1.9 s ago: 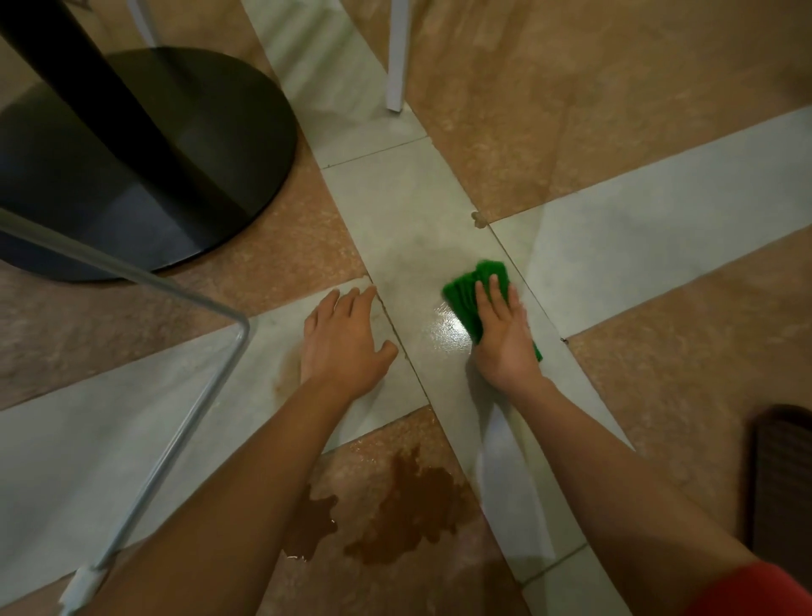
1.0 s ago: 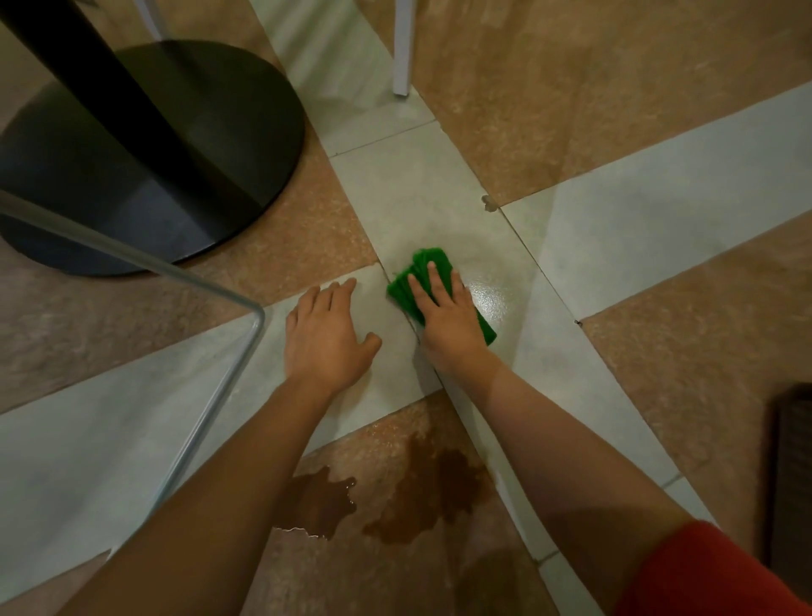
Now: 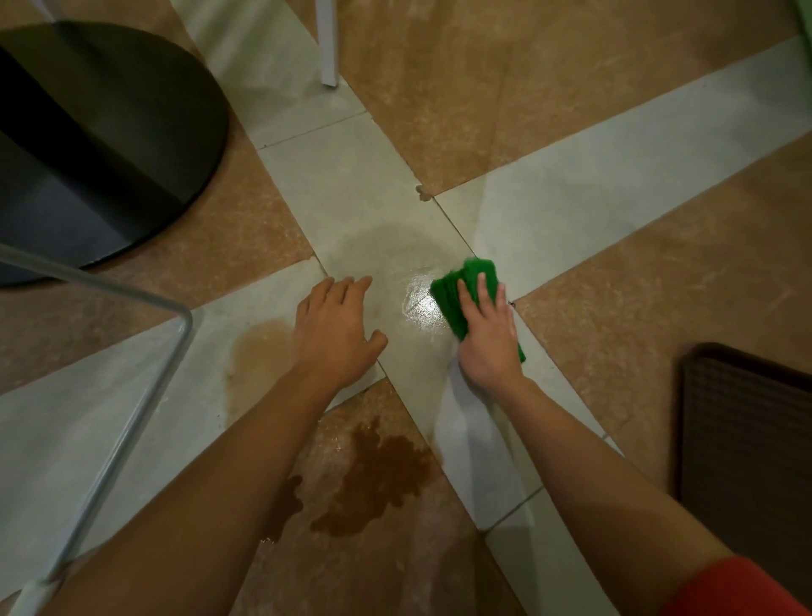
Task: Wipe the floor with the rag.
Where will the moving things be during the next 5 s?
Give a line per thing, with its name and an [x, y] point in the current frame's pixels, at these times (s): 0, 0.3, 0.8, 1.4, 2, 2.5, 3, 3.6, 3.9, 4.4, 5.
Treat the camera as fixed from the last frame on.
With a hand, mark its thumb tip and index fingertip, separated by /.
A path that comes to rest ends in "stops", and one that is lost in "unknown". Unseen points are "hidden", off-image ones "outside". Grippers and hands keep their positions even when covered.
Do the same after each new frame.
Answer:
green rag: [472, 302] [435, 341] [475, 358] [475, 379] [383, 337] [331, 338] [317, 334] [300, 320] [280, 331] [282, 331] [293, 307]
left hand: [379, 325]/[365, 270] [388, 329]/[374, 272] [414, 341]/[409, 285] [378, 368]/[383, 321] [305, 381]/[291, 326] [279, 385]/[250, 326] [278, 381]/[250, 328] [267, 382]/[239, 325] [253, 380]/[226, 328] [248, 378]/[232, 331] [245, 389]/[226, 337]
right hand: [468, 332]/[464, 274] [432, 372]/[414, 318] [481, 391]/[464, 330] [478, 412]/[464, 347] [385, 366]/[367, 309] [341, 353]/[310, 311] [331, 351]/[296, 310] [312, 334]/[286, 295] [289, 350]/[251, 316] [301, 348]/[255, 320] [307, 324]/[271, 281]

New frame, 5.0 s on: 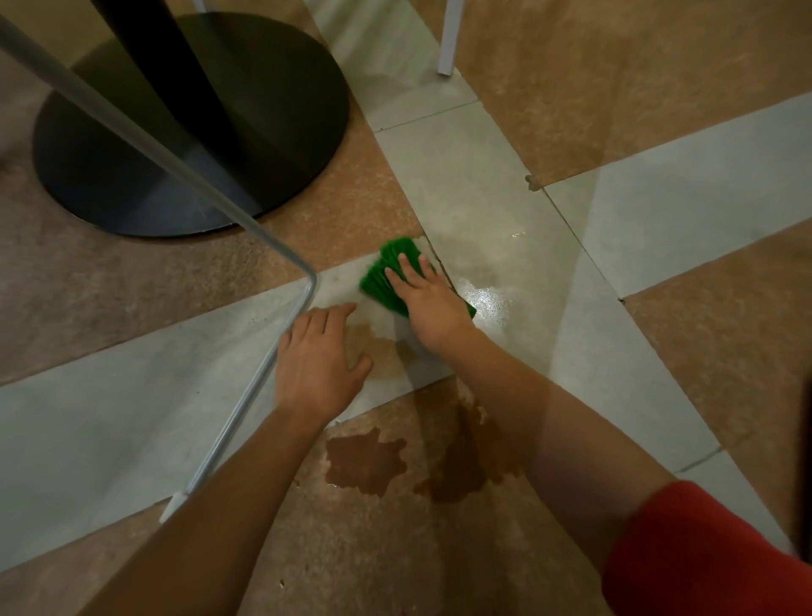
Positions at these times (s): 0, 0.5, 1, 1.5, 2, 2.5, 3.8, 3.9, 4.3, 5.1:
green rag: [405, 281] [407, 290] [422, 302] [419, 293] [367, 273] [360, 297] [385, 330] [371, 326] [389, 331] [400, 341]
left hand: [363, 350]/[350, 301] [373, 335]/[358, 290] [411, 322]/[388, 279] [459, 315]/[439, 271] [365, 308]/[382, 253] [354, 337]/[374, 281] [397, 349]/[397, 310] [381, 338]/[380, 303] [396, 342]/[399, 307] [399, 364]/[410, 327]
right hand: [416, 299]/[387, 255] [413, 311]/[387, 269] [444, 277]/[437, 253] [481, 290]/[475, 261] [479, 295]/[476, 266] [451, 308]/[446, 272] [438, 337]/[450, 291] [447, 332]/[458, 287] [454, 322]/[466, 279] [463, 327]/[474, 287]

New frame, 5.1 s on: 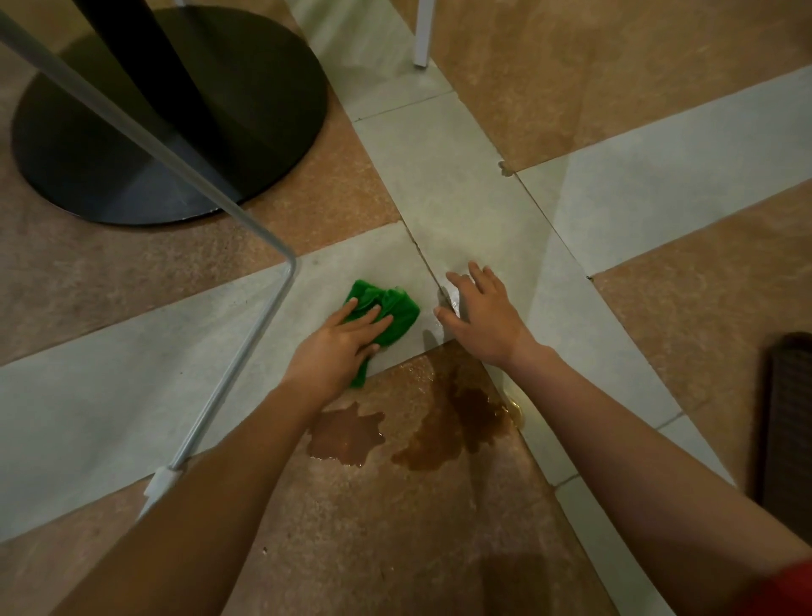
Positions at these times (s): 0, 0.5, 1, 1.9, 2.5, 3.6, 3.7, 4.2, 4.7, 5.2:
green rag: [378, 320] [371, 309] [352, 290] [489, 353] [460, 355] [453, 348] [454, 355] [480, 366] [513, 377] [528, 367]
left hand: [377, 342]/[387, 307] [377, 326]/[385, 293] [358, 305]/[363, 274] [478, 370]/[504, 347] [452, 377]/[478, 350] [446, 366]/[468, 340] [447, 376]/[469, 349] [468, 382]/[496, 364] [498, 386]/[528, 375] [519, 385]/[547, 363]
right hand: [437, 304]/[449, 267] [439, 310]/[452, 271] [439, 304]/[452, 266] [544, 338]/[564, 297] [540, 350]/[561, 309] [539, 389]/[557, 339] [553, 394]/[574, 342] [556, 415]/[575, 368] [573, 414]/[589, 367] [571, 415]/[584, 369]

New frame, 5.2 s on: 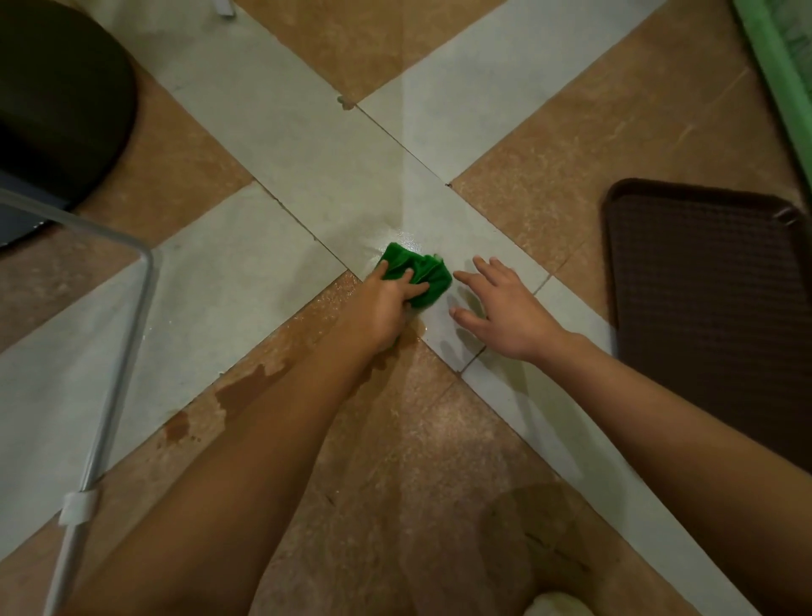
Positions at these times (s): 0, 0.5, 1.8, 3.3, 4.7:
green rag: [411, 279] [423, 307] [425, 340] [436, 334] [386, 343]
left hand: [407, 298]/[427, 271] [420, 332]/[433, 293] [418, 363]/[433, 326] [431, 363]/[453, 323] [302, 336]/[310, 310]
right hand: [451, 305]/[455, 264] [467, 305]/[465, 265] [456, 347]/[447, 298] [464, 331]/[462, 278] [353, 372]/[380, 300]

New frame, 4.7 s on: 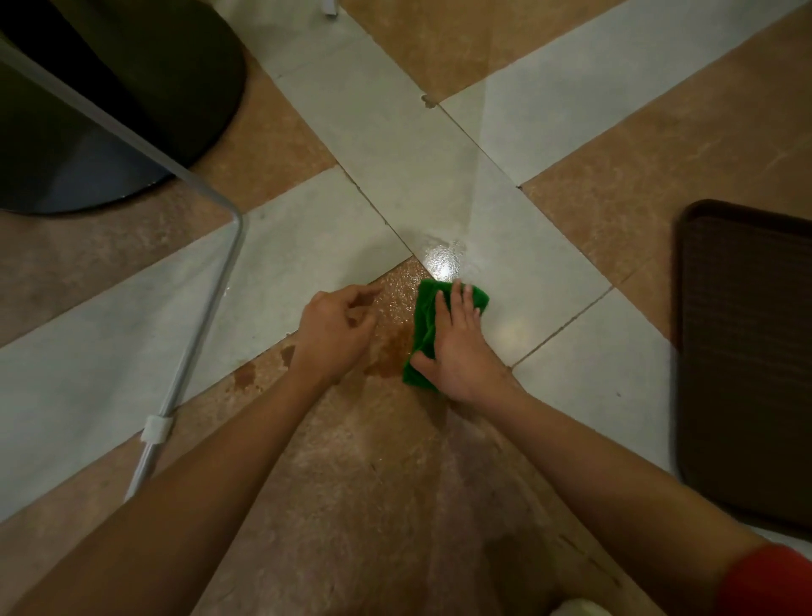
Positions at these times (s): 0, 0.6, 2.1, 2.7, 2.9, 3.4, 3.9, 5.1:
green rag: [443, 328] [435, 324] [415, 340] [422, 319] [390, 351] [389, 341] [411, 348] [408, 328]
left hand: [369, 308]/[378, 286] [363, 303]/[371, 279] [358, 315]/[364, 288] [343, 344]/[344, 313] [343, 345]/[330, 310] [332, 333]/[310, 293] [358, 329]/[338, 285] [336, 322]/[306, 289]
right hand: [408, 351]/[442, 286] [430, 346]/[422, 291] [419, 363]/[402, 310] [414, 335]/[412, 282] [392, 377]/[374, 320] [391, 367]/[374, 312] [413, 376]/[396, 319] [405, 354]/[396, 299]

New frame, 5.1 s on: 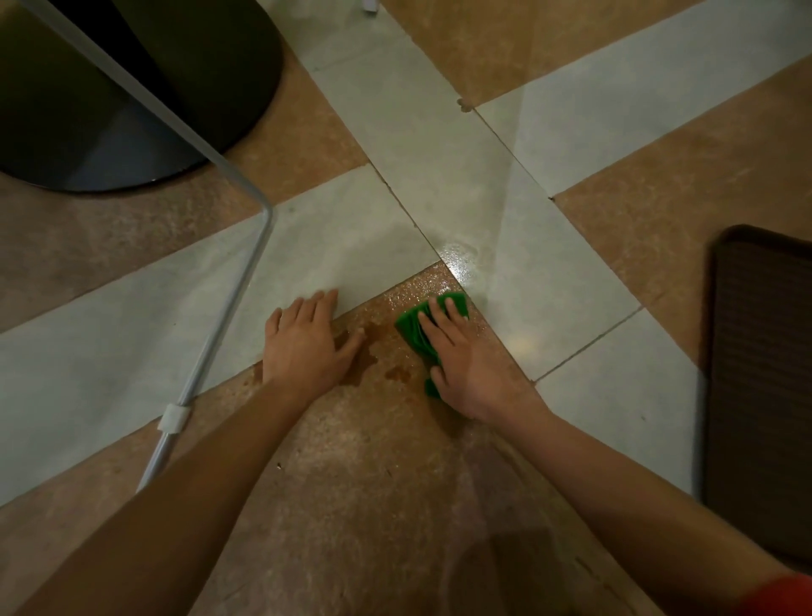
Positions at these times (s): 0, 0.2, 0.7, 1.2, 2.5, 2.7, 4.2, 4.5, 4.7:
green rag: [433, 334] [425, 331] [431, 324] [416, 349] [469, 341] [453, 355] [384, 362] [372, 360] [371, 369]
left hand: [362, 323]/[331, 287] [360, 318]/[331, 282] [359, 320]/[331, 281] [362, 321]/[334, 272] [394, 335]/[373, 279] [394, 336]/[374, 283] [315, 324]/[301, 297] [307, 328]/[294, 298] [311, 340]/[302, 306]
right hand: [428, 360]/[422, 303] [426, 357]/[414, 302] [426, 348]/[422, 292] [412, 374]/[401, 318] [464, 362]/[464, 305] [456, 380]/[441, 323] [374, 374]/[373, 329] [362, 372]/[357, 328] [363, 381]/[354, 338]

